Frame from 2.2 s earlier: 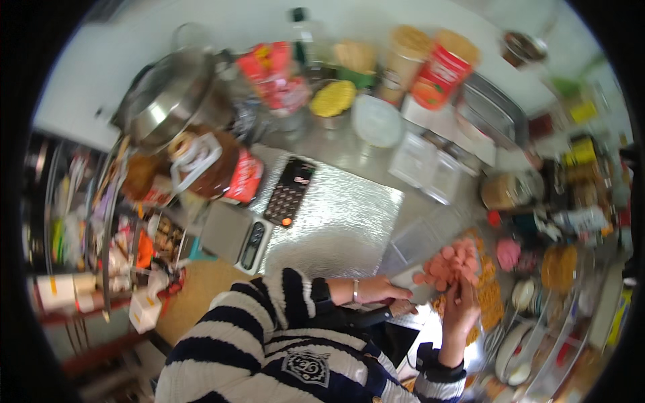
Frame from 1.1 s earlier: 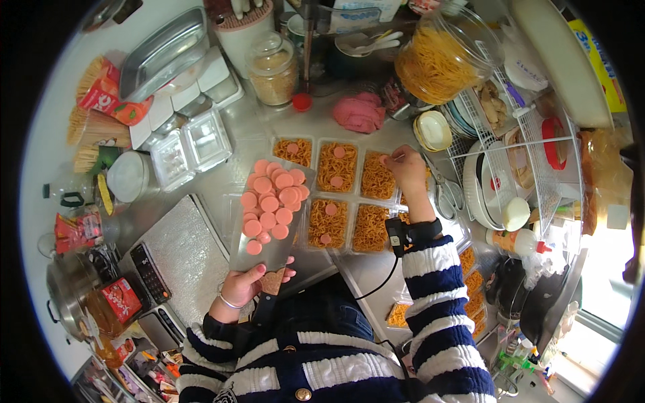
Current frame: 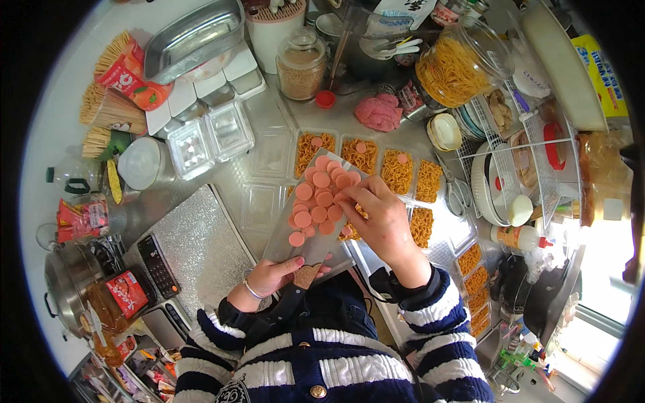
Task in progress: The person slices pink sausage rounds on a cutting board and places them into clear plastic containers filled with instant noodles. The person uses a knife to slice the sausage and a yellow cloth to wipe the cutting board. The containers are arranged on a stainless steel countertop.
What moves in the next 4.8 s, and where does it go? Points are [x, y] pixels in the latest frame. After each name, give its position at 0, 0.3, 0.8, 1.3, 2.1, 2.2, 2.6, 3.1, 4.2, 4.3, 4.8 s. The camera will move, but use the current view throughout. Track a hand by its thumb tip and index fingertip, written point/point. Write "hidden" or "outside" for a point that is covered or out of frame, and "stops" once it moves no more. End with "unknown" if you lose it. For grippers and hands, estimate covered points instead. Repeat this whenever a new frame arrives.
steel cleaver with black handle: [306, 234] [312, 232] [306, 226] [317, 225] [327, 224] [323, 225] [327, 226] [340, 229] [330, 231] [330, 233] [299, 263]
pile of pink sausage slices: [321, 197] [325, 195] [316, 191] [330, 191] [340, 192] [338, 192] [340, 192] [354, 195] [340, 197] [338, 198] [303, 226]
pink sausage slice: [341, 199] [345, 201] [403, 184] stops
pink sausage slice: hidden hidden hidden hidden hidden hidden hidden [383, 197] [428, 196] [433, 196] hidden
left hand: [303, 259]/[315, 238] [309, 258]/[320, 235] [299, 252]/[311, 231] [311, 253]/[320, 228] [320, 250]/[330, 229] [318, 249]/[328, 230] [323, 251]/[333, 232] [334, 256]/[344, 233] [323, 256]/[333, 238] [323, 259]/[332, 239] [297, 289]/[314, 269]
right hand: [344, 205]/[346, 193] [349, 207]/[350, 195] [406, 182]/[405, 179] [398, 183]/[402, 176] [440, 170]/[439, 165] [436, 172]/[435, 169] [433, 169]/[436, 170] [386, 205]/[388, 189] [429, 194]/[433, 196] [433, 193]/[439, 191] [310, 235]/[315, 222]

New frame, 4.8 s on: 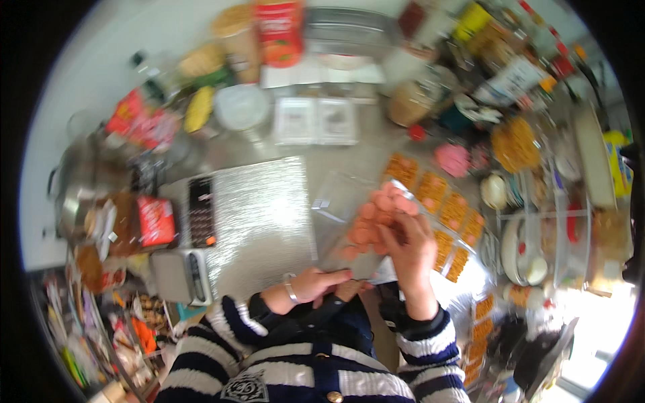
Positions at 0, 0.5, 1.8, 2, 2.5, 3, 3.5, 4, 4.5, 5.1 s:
steel cleaver with black handle: [361, 252] [328, 259] [337, 258] [311, 244] [301, 233] [283, 233] [295, 234] [285, 230] [306, 242] [338, 251]
pile of pink sausage slices: [377, 220] [344, 227] [353, 231] [326, 213] [308, 197] [288, 201] [298, 205] [288, 200] [312, 209] [350, 217]
pink sausage slice: hidden [349, 236] [466, 258] hidden hidden hidden hidden [459, 253] stops
pink sausage slice: hidden hidden hidden hidden hidden [253, 236] [352, 254] [455, 280] [447, 273] [451, 275]
left hand: [352, 275]/[369, 263] [323, 282]/[342, 269] [328, 282]/[339, 272] [311, 273]/[328, 265] [295, 260]/[301, 266] [280, 255]/[289, 261] [292, 255]/[304, 266] [288, 267]/[302, 245] [308, 280]/[317, 251] [333, 294]/[346, 273]
right hand: [386, 227]/[396, 216] [354, 243]/[360, 233] [466, 248]/[467, 246] [427, 240]/[432, 229] [286, 227]/[284, 209] [281, 236]/[281, 227] [366, 254]/[368, 247] [453, 278]/[454, 278] [446, 274]/[446, 273] [408, 255]/[411, 244]

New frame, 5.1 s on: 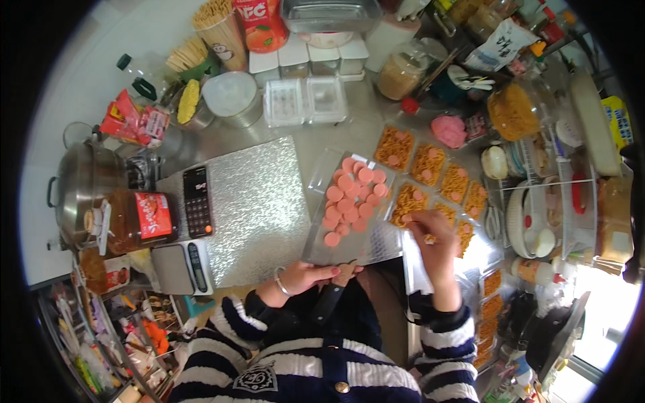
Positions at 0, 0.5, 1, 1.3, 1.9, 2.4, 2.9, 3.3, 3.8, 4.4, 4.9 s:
steel cleaver with black handle: [342, 232] [336, 238] [333, 235] [330, 244] [294, 235] [282, 232] [289, 229] [289, 229] [295, 228] [290, 229] [287, 230]
pile of pink sausage slices: [352, 196] [342, 198] [339, 208] [337, 217] [293, 205] [281, 202] [289, 202] [289, 202] [295, 202] [290, 202] [287, 203]
pink sausage slice: hidden [346, 210] [446, 219] [445, 220] hidden hidden hidden hidden hidden hidden hidden
left hand: [339, 276]/[352, 254] [332, 276]/[345, 251] [330, 273]/[340, 246] [329, 283]/[340, 256] [302, 274]/[311, 256] [291, 265]/[301, 246] [295, 261]/[305, 245] [294, 259]/[305, 243] [300, 261]/[311, 248] [295, 261]/[303, 240] [292, 259]/[303, 244]
right hand: [413, 231]/[416, 219] [357, 221]/[357, 207] [448, 218]/[449, 217] [446, 219]/[448, 220] [415, 205]/[415, 199] [377, 200]/[379, 195] [379, 202]/[379, 195] [375, 200]/[376, 193] [377, 203]/[378, 196] [380, 207]/[384, 199] [317, 214]/[313, 199]

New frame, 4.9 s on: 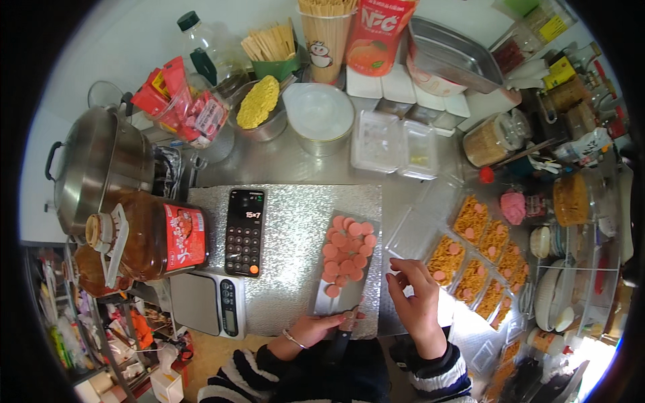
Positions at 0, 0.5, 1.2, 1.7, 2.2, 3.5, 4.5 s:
steel cleaver with black handle: [342, 282] [347, 286] [328, 279] [325, 280] [376, 285] [467, 360] [482, 400]
pile of pink sausage slices: [347, 253] [349, 250] [330, 249] [328, 249] [386, 254] [486, 330] [499, 384]
black smartphone showing a calculator: [245, 233] [245, 233] [245, 233] [245, 233] [245, 233] [246, 218] [462, 340]
pink sausage slice: hidden [347, 267] [472, 303] [478, 310] [487, 310] stops
left hand: [344, 317]/[355, 299] [346, 318]/[350, 299] [333, 316]/[339, 291] [329, 321]/[336, 295] [374, 332]/[385, 308] [253, 230]/[222, 192] [440, 394]/[452, 376]
right hand: [392, 280]/[394, 265] [352, 276]/[353, 260] [465, 306]/[468, 302] [479, 311]/[480, 310] [424, 326]/[417, 321] outside/[441, 397] outside

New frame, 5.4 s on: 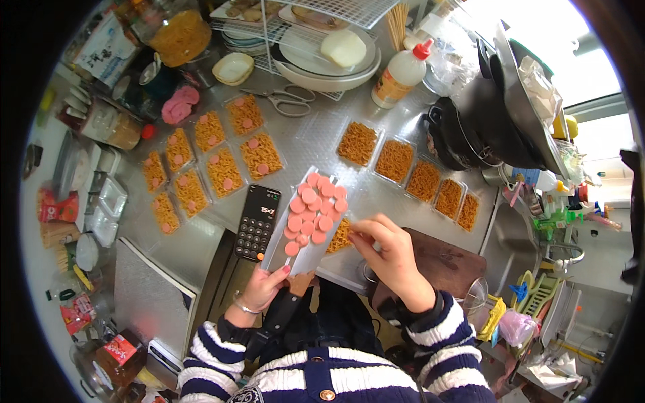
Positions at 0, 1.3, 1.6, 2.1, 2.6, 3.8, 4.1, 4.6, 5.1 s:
steel cleaver with black handle: [301, 242] [284, 274] [292, 270] [285, 269] [266, 264] [301, 225] [304, 227] [315, 216] [314, 214]
pile of pink sausage slices: [313, 212] [295, 248] [302, 243] [294, 242] [272, 236] [311, 194] [310, 196] [322, 177] [321, 177]
left hand: [288, 268]/[291, 244] [270, 298]/[274, 286] [276, 296]/[281, 282] [271, 294]/[274, 273] [254, 291]/[257, 271] [289, 252]/[294, 232] [291, 253]/[294, 235] [309, 241]/[314, 234] [306, 241]/[312, 234]
right hand: [348, 242]/[349, 231] [348, 234]/[349, 227] [319, 252]/[315, 240] [324, 254]/[325, 249] [322, 243]/[323, 239] [374, 136]/[375, 135] [364, 136]/[369, 137] [316, 194]/[313, 179] [310, 199]/[309, 188]

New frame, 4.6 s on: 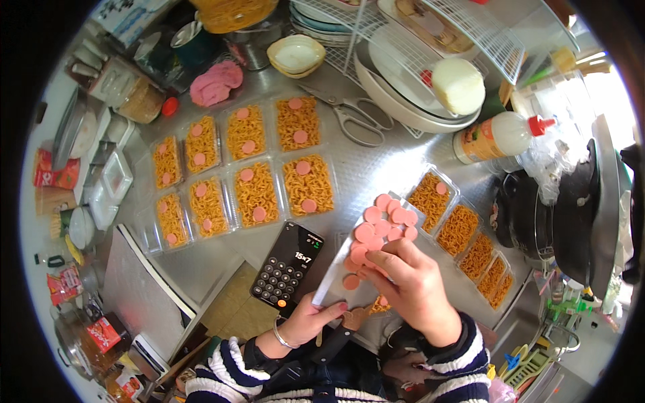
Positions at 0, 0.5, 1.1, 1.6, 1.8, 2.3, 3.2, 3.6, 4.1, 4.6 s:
steel cleaver with black handle: [358, 276] [357, 273] [344, 264] [363, 283] [363, 288] [357, 274] [379, 290] [374, 293] [367, 283] [377, 290]
pile of pink sausage slices: [377, 232] [376, 231] [359, 229] [375, 251] [379, 254] [374, 243] [393, 266] [393, 264] [388, 251] [398, 260]
pink sausage slice: [362, 260] [352, 264] [420, 216] [426, 216] stops
pink sausage slice: hidden hidden hidden [380, 245] [381, 259] [466, 219] [479, 221] stops
pink sausage slice: hidden hidden hidden hidden hidden hidden [415, 254] [421, 263] [447, 237] hidden
left hand: [344, 304]/[351, 295] [341, 303]/[348, 295] [329, 300]/[335, 280] [347, 312]/[354, 301] [345, 316]/[352, 303] [338, 311]/[347, 289] [360, 318]/[368, 305] [355, 321]/[363, 309] [347, 314]/[355, 297] [356, 320]/[364, 304]
right hand: [375, 269]/[377, 253] [364, 271]/[369, 260] [425, 214]/[428, 212] [389, 258]/[393, 244] [381, 271]/[384, 262] [470, 220]/[469, 217] [412, 278]/[414, 258] [430, 272]/[432, 267] [450, 238]/[454, 235] [439, 255]/[445, 244]

